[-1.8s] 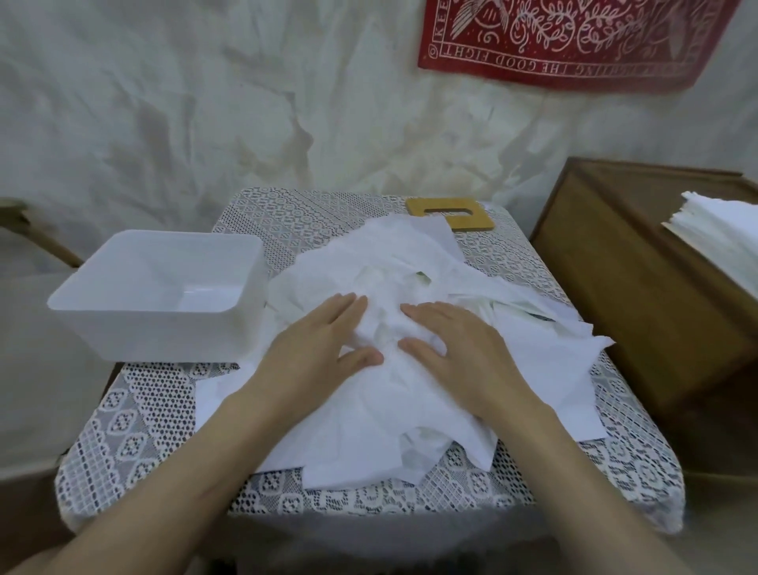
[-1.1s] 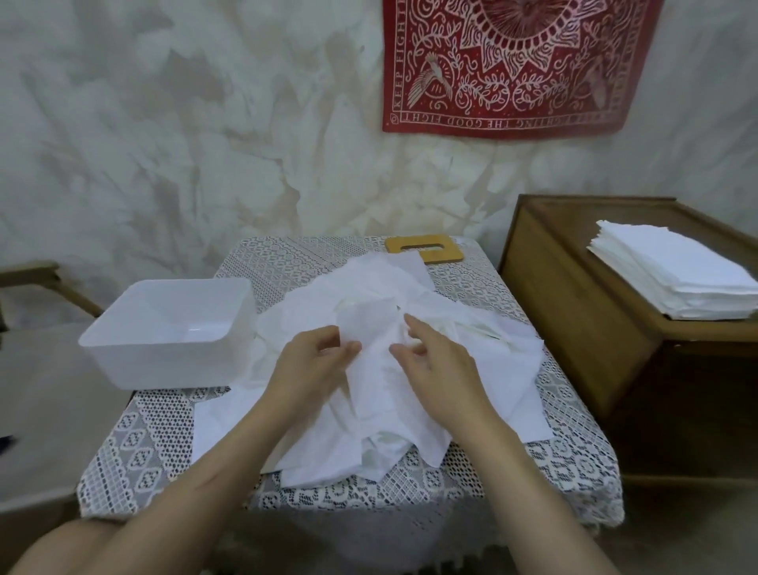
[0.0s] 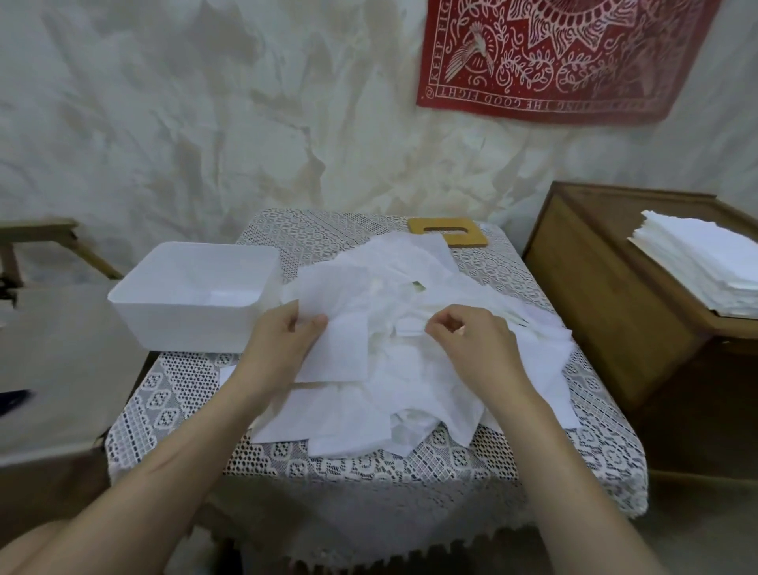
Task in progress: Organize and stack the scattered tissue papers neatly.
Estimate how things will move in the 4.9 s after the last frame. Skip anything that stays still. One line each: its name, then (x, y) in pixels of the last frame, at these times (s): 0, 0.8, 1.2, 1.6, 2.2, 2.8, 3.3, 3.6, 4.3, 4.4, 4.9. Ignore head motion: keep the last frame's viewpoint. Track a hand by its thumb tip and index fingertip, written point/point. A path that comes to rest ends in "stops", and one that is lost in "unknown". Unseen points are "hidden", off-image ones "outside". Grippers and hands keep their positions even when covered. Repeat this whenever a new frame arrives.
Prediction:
stack of white tissues: (332, 324) (338, 331) (336, 327) (321, 318) (319, 329) (323, 333) (348, 332) (381, 357) (370, 335) (367, 331) (370, 343)
left hand: (322, 316)/(327, 323) (326, 323)/(330, 337) (327, 315)/(334, 323) (308, 306)/(320, 308) (306, 317)/(315, 327) (318, 322)/(323, 328) (338, 322)/(354, 311) (337, 309)/(352, 317) (360, 322)/(370, 313) (356, 320)/(365, 312) (352, 334)/(362, 324)
right hand: (431, 322)/(428, 332) (418, 322)/(418, 328) (410, 343)/(427, 357) (468, 280)/(457, 281) (405, 350)/(401, 344) (412, 340)/(402, 337) (441, 293)/(431, 296) (433, 309)/(423, 322) (390, 303)/(402, 296) (386, 322)/(395, 317) (531, 357)/(527, 326)

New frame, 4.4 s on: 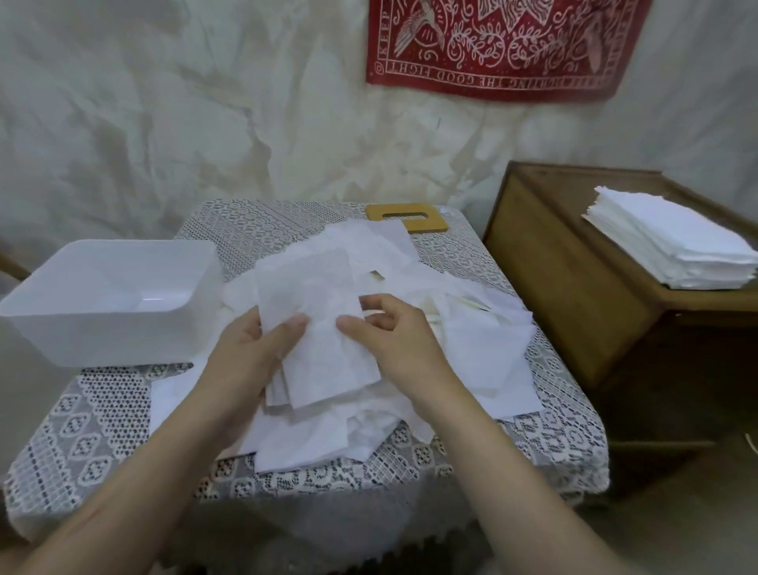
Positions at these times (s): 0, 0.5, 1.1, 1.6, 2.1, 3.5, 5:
stack of white tissues: (317, 328) (321, 341) (307, 341) (293, 343) (293, 345) (314, 348) (347, 345)
left hand: (303, 317)/(315, 307) (300, 332)/(311, 320) (284, 330)/(299, 321) (274, 333)/(286, 319) (272, 337)/(287, 322) (294, 336)/(308, 324) (326, 343)/(333, 333)
right hand: (336, 317)/(348, 311) (492, 343)/(487, 310) (463, 260)/(465, 264) (417, 298)/(424, 275) (385, 338)/(380, 325) (440, 322)/(426, 308) (393, 328)/(397, 344)

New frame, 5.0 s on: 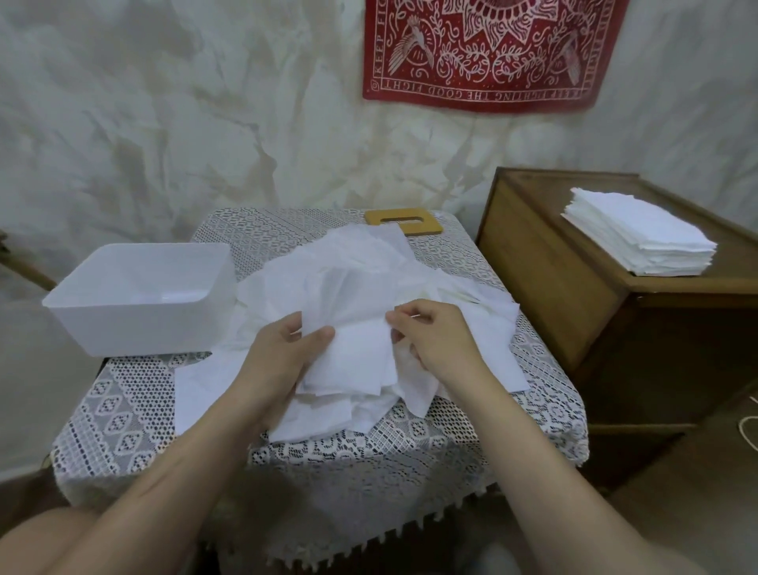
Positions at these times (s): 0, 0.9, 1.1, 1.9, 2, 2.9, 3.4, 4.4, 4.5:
stack of white tissues: (348, 332) (332, 324) (321, 317) (305, 323) (305, 321) (304, 322) (310, 319) (323, 324) (318, 319)
left hand: (330, 331)/(336, 322) (312, 325)/(325, 312) (301, 317)/(313, 301) (283, 325)/(293, 308) (285, 323)/(295, 306) (283, 323)/(293, 307) (288, 321)/(298, 305) (312, 320)/(314, 302) (306, 319)/(310, 301)
right hand: (390, 316)/(393, 330) (489, 307)/(479, 303) (467, 294)/(459, 287) (424, 280)/(428, 292) (443, 280)/(439, 283) (425, 283)/(424, 290) (432, 288)/(435, 304) (338, 301)/(337, 294) (336, 296)/(349, 291)

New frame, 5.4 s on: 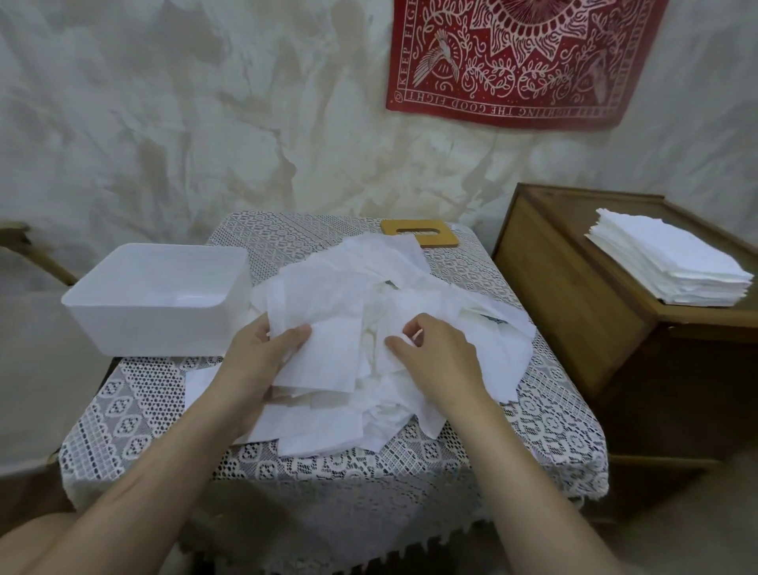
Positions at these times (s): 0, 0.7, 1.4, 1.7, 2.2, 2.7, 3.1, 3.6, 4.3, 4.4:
stack of white tissues: (316, 331) (317, 327) (309, 333) (314, 330) (316, 327) (314, 327) (310, 332) (325, 327) (345, 338) (342, 339)
left hand: (306, 326)/(310, 316) (307, 321)/(311, 310) (298, 328)/(302, 316) (299, 324)/(304, 312) (304, 323)/(310, 313) (300, 322)/(304, 311) (298, 325)/(303, 313) (311, 326)/(319, 306) (325, 334)/(330, 320) (330, 335)/(331, 320)
right hand: (391, 335)/(404, 339) (464, 287)/(465, 287) (376, 331)/(395, 331) (413, 300)/(410, 313) (437, 327)/(446, 333) (434, 336)/(441, 344) (422, 318)/(433, 322) (416, 289)/(414, 291) (388, 318)/(389, 326) (383, 321)/(385, 328)

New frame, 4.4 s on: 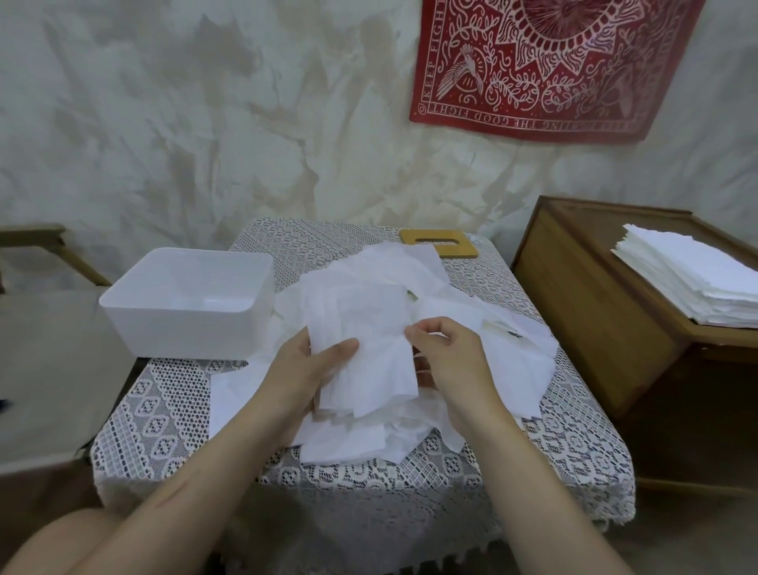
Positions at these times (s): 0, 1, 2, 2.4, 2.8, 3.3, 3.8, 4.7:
stack of white tissues: (365, 347) (355, 352) (366, 387) (373, 328) (379, 328) (382, 327) (383, 336) (399, 345)
left hand: (353, 344)/(354, 329) (331, 352)/(318, 332) (371, 347)/(367, 331) (361, 303)/(361, 288) (364, 291)/(372, 275) (362, 290)/(369, 277) (373, 289)/(374, 281) (395, 307)/(383, 323)
right hand: (406, 331)/(408, 338) (385, 369)/(387, 348) (383, 356)/(375, 341) (391, 306)/(389, 286) (392, 299)/(395, 275) (417, 300)/(420, 299) (407, 302)/(398, 298) (414, 292)/(404, 296)

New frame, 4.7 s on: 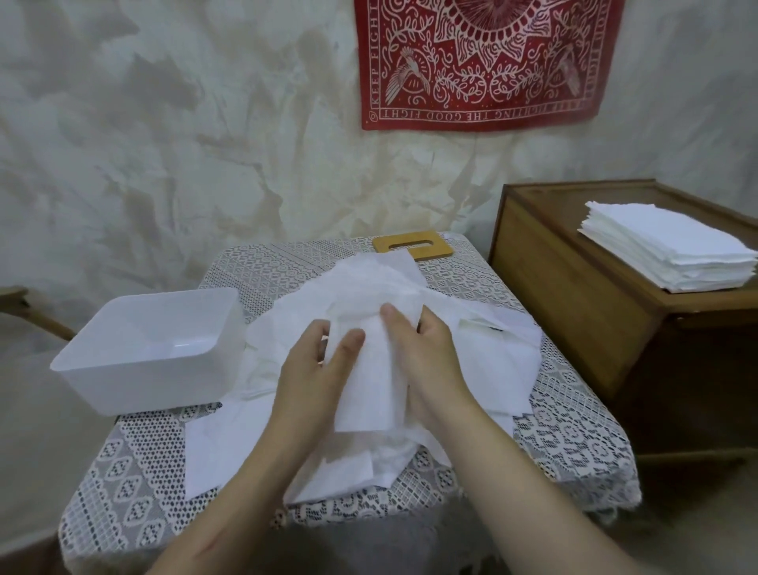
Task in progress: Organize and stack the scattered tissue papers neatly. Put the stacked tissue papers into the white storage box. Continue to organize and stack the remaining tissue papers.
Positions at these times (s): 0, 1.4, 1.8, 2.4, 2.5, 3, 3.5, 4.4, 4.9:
stack of white tissues: (373, 363) (262, 371) (136, 343) (154, 323) (161, 324) (175, 335) (174, 342) stops
left hand: (361, 324)/(353, 342) (201, 357)/(207, 351) (61, 344)/(31, 322) (78, 334)/(75, 329) (85, 338)/(84, 332) (104, 342)/(116, 338) (107, 336)/(123, 329) (188, 340)/(188, 334) (348, 379)/(346, 371)
right hand: (381, 305)/(372, 311) (311, 345)/(307, 375) (180, 341)/(179, 295) (195, 320)/(175, 318) (205, 319)/(186, 314) (208, 322)/(198, 317) (203, 326)/(195, 327) (244, 335)/(231, 336) (400, 376)/(394, 363)

